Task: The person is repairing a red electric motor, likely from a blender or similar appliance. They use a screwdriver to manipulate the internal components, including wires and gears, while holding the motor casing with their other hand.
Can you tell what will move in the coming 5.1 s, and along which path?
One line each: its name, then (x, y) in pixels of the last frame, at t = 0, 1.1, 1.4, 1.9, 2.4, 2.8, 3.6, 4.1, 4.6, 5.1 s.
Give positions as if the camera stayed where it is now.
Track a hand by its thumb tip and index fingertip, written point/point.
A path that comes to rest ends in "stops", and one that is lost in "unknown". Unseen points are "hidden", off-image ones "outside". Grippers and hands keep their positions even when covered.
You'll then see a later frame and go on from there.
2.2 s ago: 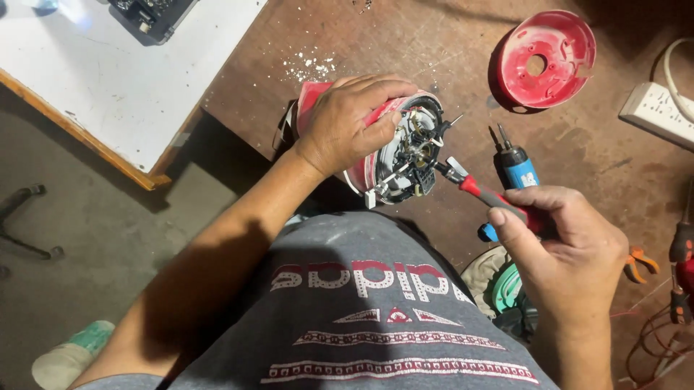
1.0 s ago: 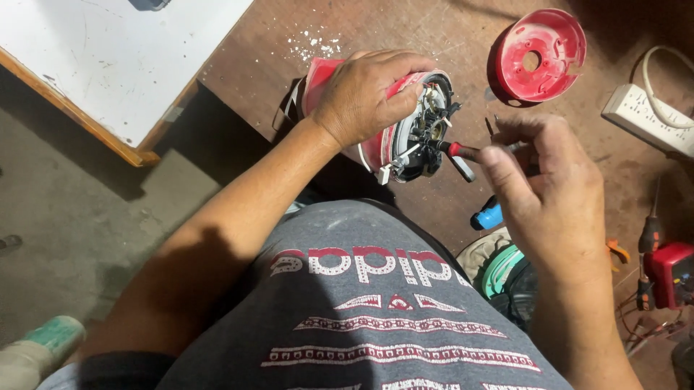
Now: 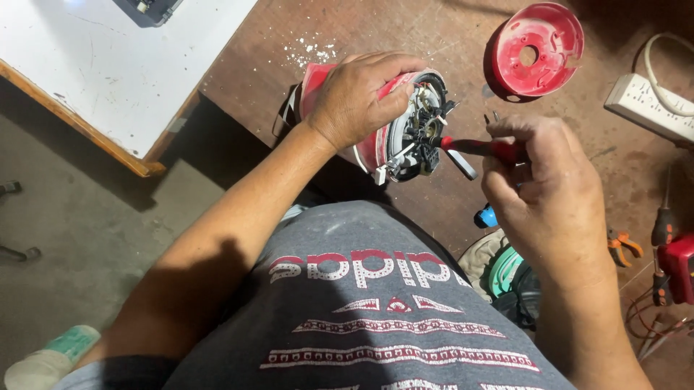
red appliance body with exposed wiring: (371, 119) (371, 112) (377, 104) (378, 111) (376, 117) (363, 129) (359, 126) (357, 123) (350, 115) (350, 116)
red and gray screwdriver: (481, 147) (498, 88) (460, 77) (476, 100) (482, 127) (500, 171) (457, 162) (456, 154) (449, 148) (447, 149)
left hand: (405, 91)/(424, 66) (374, 97)/(392, 76) (376, 97)/(395, 71) (371, 99)/(390, 74) (365, 96)/(381, 79) (336, 107)/(361, 87) (352, 129)/(375, 101) (360, 126)/(382, 98) (361, 122)/(381, 93) (364, 121)/(380, 90)
right hand: (495, 165)/(501, 142) (524, 97)/(523, 96) (460, 85)/(465, 80) (493, 109)/(491, 104) (500, 135)/(500, 130) (520, 185)/(536, 176) (470, 174)/(478, 166) (464, 169)/(480, 160) (464, 160)/(477, 151) (452, 166)/(465, 152)

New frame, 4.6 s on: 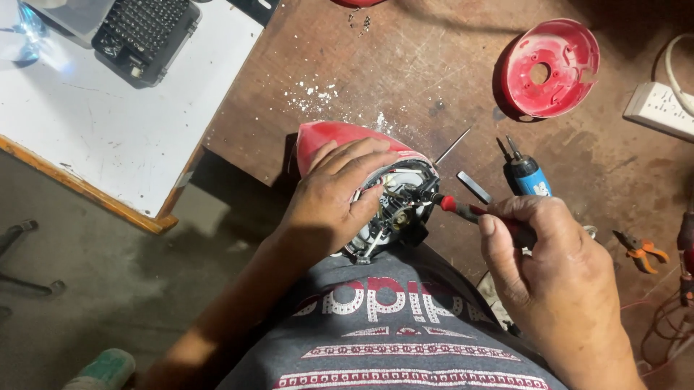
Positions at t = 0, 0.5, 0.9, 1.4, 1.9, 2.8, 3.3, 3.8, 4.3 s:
red appliance body with exposed wiring: (367, 184) (366, 183) (369, 179) (364, 176) (357, 174) (354, 169) (344, 162) stops
red and gray screwdriver: (473, 212) (471, 213) (471, 208) (426, 218) (407, 194) (485, 214) (477, 218) (485, 224) (483, 224)
left hand: (378, 190)/(396, 159) (381, 187)/(396, 157) (386, 183)/(402, 152) (380, 207)/(388, 164) (369, 214)/(379, 170) (414, 202)/(419, 151) (382, 208)/(406, 150) (385, 206)/(407, 146) (382, 206)/(403, 150)
right hand: (490, 228)/(504, 216) (478, 233)/(490, 217) (493, 222)/(491, 216) (501, 293)/(454, 278) (458, 248)/(456, 262) (475, 220)/(487, 258) (476, 226)/(506, 227) (485, 226)/(524, 256) (486, 222)/(526, 245)

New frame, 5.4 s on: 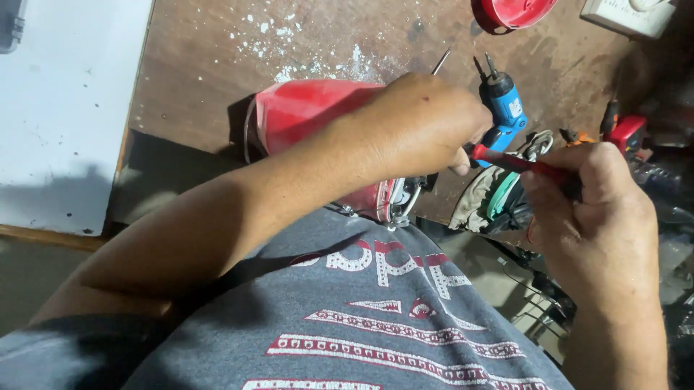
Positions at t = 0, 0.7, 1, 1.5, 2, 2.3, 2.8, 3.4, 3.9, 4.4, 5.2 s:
red appliance body with exposed wiring: (334, 146) (358, 152) (367, 158) stops
red and gray screwdriver: (514, 164) (510, 158) (510, 167) (504, 174) (508, 167) (508, 168) (510, 165) (508, 169) (510, 164) (504, 168) (514, 164)
left hand: (459, 173)/(457, 150) (420, 125)/(437, 91) (411, 138)/(440, 102) (407, 142)/(437, 110) (407, 143)/(437, 113) stops
right hand: (534, 182)/(547, 168) (533, 168)/(557, 151) (525, 178)/(536, 169) (511, 198)/(534, 164) (523, 184)/(554, 142) (530, 185)/(543, 164) (522, 183)/(553, 129) (531, 187)/(541, 165) (527, 178)/(554, 127) (528, 171)/(539, 155) (516, 184)/(562, 132)

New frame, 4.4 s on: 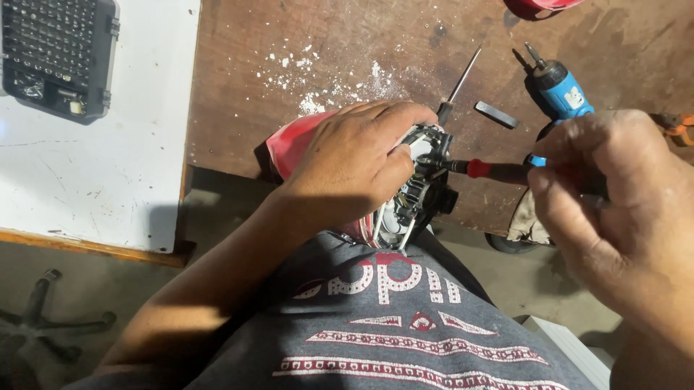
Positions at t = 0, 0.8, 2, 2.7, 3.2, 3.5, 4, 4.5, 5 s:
red appliance body with exposed wiring: (361, 173) (362, 173) (368, 174) (369, 159) (397, 130) (410, 131) (386, 89) (374, 118) (359, 121)
red and gray screwdriver: (512, 173) (517, 169) (522, 119) (477, 118) (473, 69) (486, 74) stops
left hand: (396, 154)/(431, 123) (398, 153)/(431, 123) (351, 170)/(390, 129) (321, 131)/(322, 85) (350, 101)/(365, 55) (375, 98)/(382, 43) (421, 16)/(385, 21) (349, 75)/(321, 82) (358, 99)/(330, 74)
right hand: (543, 174)/(554, 155) (517, 192)/(577, 126) (566, 115)/(561, 124) (498, 126)/(488, 123) (471, 101)/(478, 84) (455, 147)/(465, 92) (435, 74)/(424, 71) (421, 104)/(412, 97) (413, 115)/(409, 98)

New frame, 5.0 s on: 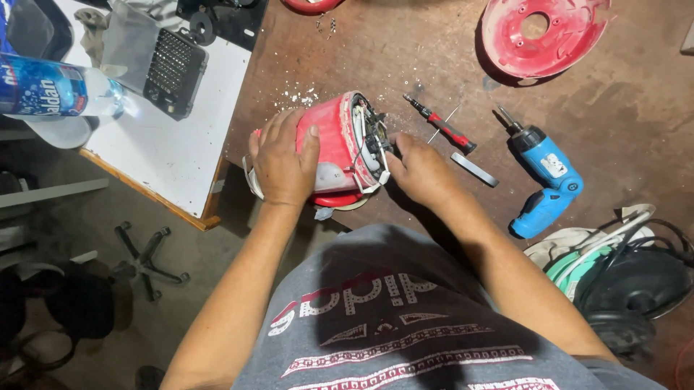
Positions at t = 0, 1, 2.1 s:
red appliance body with exposed wiring: (325, 149) (329, 152) (343, 129)
left hand: (315, 130)/(302, 110) (315, 136)/(304, 115) (373, 121)/(368, 83)
right hand: (380, 156)/(387, 143) (388, 158)/(393, 147) (384, 169)/(395, 154)

